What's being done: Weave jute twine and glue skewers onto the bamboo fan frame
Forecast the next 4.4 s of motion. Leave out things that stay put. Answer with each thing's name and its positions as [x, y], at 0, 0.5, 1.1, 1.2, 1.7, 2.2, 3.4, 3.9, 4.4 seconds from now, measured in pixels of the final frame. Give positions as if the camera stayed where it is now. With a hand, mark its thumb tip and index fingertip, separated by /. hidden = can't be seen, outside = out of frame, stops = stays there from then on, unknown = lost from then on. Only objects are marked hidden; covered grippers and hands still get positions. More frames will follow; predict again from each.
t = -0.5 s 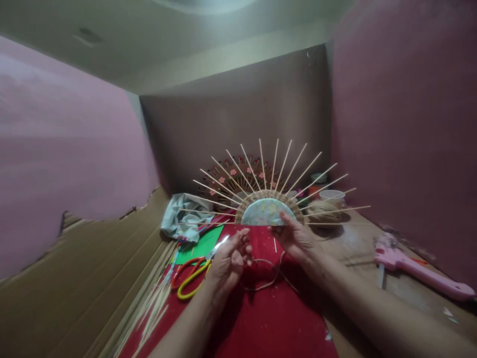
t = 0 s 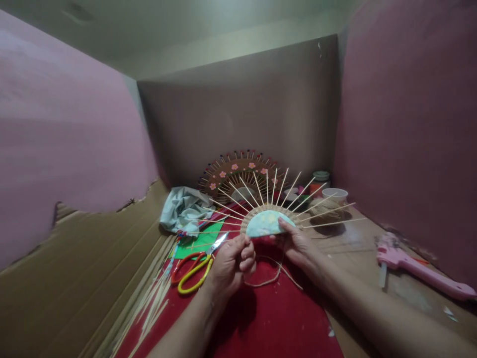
left hand: [249, 236]/[250, 245] [250, 237]/[254, 246] [266, 247]/[276, 264] [267, 247]/[279, 269] [266, 246]/[278, 271] [269, 251]/[278, 276] [270, 253]/[280, 279] [271, 255]/[280, 276] [268, 255]/[279, 286]
right hand: [278, 219]/[279, 220] [277, 236]/[280, 238] [270, 250]/[267, 255] [271, 252]/[268, 257] [274, 251]/[268, 255] [274, 256]/[272, 260] [277, 256]/[270, 260] [277, 256]/[274, 260] [276, 256]/[267, 257]

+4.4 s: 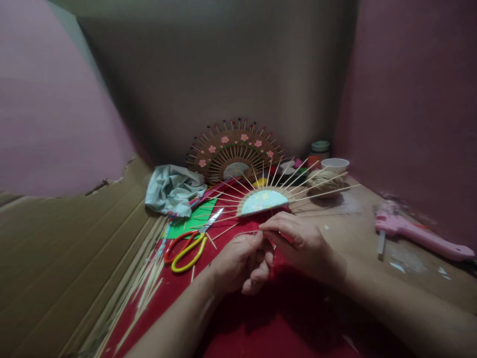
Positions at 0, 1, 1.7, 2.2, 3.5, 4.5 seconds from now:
left hand: [261, 231]/[273, 262] [267, 232]/[268, 255] [256, 232]/[251, 240] [257, 234]/[254, 242] [257, 224]/[251, 237] [254, 235]/[251, 237]
right hand: [270, 233]/[260, 234] [267, 223]/[265, 231] [267, 225]/[268, 232] [261, 235]/[266, 235] [266, 227]/[268, 231] [260, 241]/[254, 237]

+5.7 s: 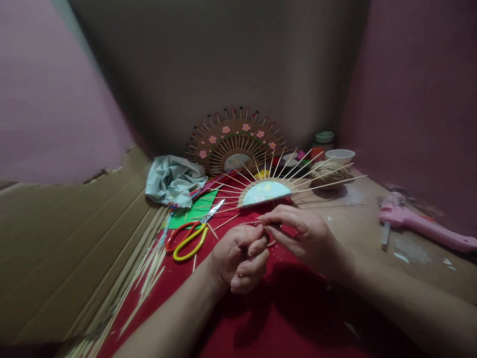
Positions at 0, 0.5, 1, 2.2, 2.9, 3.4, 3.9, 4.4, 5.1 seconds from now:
left hand: [263, 230]/[251, 253] [266, 233]/[252, 253] [267, 229]/[256, 250] [261, 217]/[267, 242] [269, 225]/[267, 222] [260, 218]/[257, 224] [265, 235]/[277, 224] [253, 222]/[256, 224] [264, 233]/[263, 246]
right hand: [269, 228]/[259, 226] [272, 228]/[266, 232] [281, 211]/[275, 216] [275, 204]/[272, 207] [265, 222]/[260, 212] [268, 220]/[268, 216] [274, 232]/[282, 236] [269, 225]/[273, 234] [265, 221]/[273, 232]

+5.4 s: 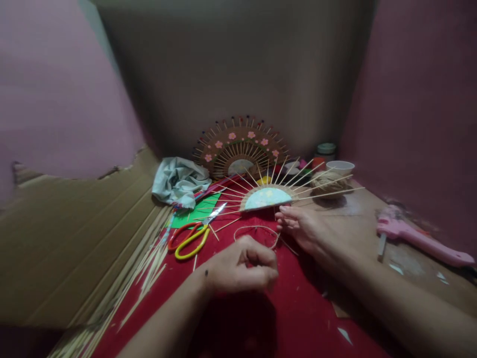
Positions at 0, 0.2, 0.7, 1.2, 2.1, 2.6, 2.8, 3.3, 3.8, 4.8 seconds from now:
bamboo skewer fan frame with pale blue center: [266, 195] [262, 196] [268, 176] [280, 178] [274, 174] [279, 182] [274, 183] [275, 183] [271, 186] [276, 182]
left hand: [274, 277]/[267, 292] [282, 328]/[271, 339] [260, 338]/[246, 336] [251, 203]/[247, 196] [255, 205]/[250, 192] [253, 208]/[252, 208] [249, 203]/[251, 210] [240, 198]/[245, 204] [247, 204]/[248, 209] [246, 203]/[243, 206]
right hand: [277, 209]/[281, 209] [278, 198]/[280, 198] [292, 186]/[291, 181] [303, 192]/[299, 182] [301, 176]/[295, 170] [308, 180]/[298, 173] [305, 181]/[298, 173] [305, 182]/[297, 175] [300, 183]/[290, 180] [295, 191]/[289, 188]

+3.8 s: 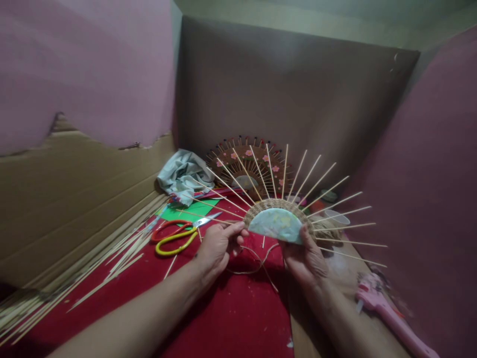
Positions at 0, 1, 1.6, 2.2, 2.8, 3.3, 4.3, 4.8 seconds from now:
bamboo skewer fan frame with pale blue center: [276, 217] [278, 216] [281, 217] [279, 220] [280, 219] [272, 218] [249, 200] [250, 207]
left hand: [245, 224]/[245, 229] [245, 222]/[241, 224] [248, 223]/[242, 224] [253, 227]/[248, 233] [248, 220]/[253, 229] [248, 225]/[249, 223] [229, 210]/[228, 208] [231, 214]/[233, 211]
right hand: [301, 222]/[292, 216] [295, 228]/[289, 223] [293, 229]/[289, 223] [292, 230]/[287, 225] [293, 229]/[287, 223] [281, 241]/[277, 229] [279, 235]/[272, 252] [262, 252]/[259, 252]

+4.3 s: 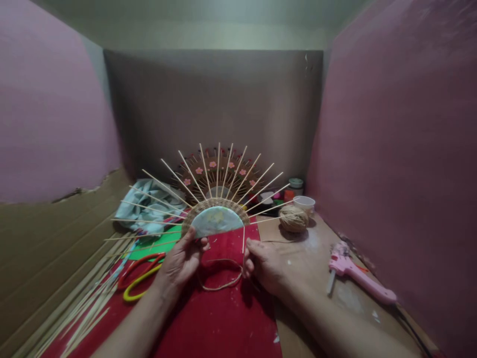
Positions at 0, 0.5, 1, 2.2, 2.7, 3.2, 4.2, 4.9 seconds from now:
bamboo skewer fan frame with pale blue center: [216, 214] [219, 220] [217, 216] [222, 223] [220, 223] [237, 224] [243, 224] [242, 227]
jute twine strand: [224, 274] [224, 274] [224, 274] [224, 274] [219, 284] [224, 281] [226, 277] [211, 270]
left hand: [197, 231]/[195, 229] [201, 234]/[201, 230] [198, 231]/[198, 227] [202, 235]/[206, 231] [205, 234]/[209, 236] [219, 241]/[225, 241] unknown
right hand: [248, 240]/[246, 258] [234, 262]/[232, 264] [215, 320]/[226, 322] [242, 268]/[238, 262] [241, 264]/[236, 263] [241, 241]/[243, 236] [245, 242]/[248, 242] [209, 258]/[211, 263]

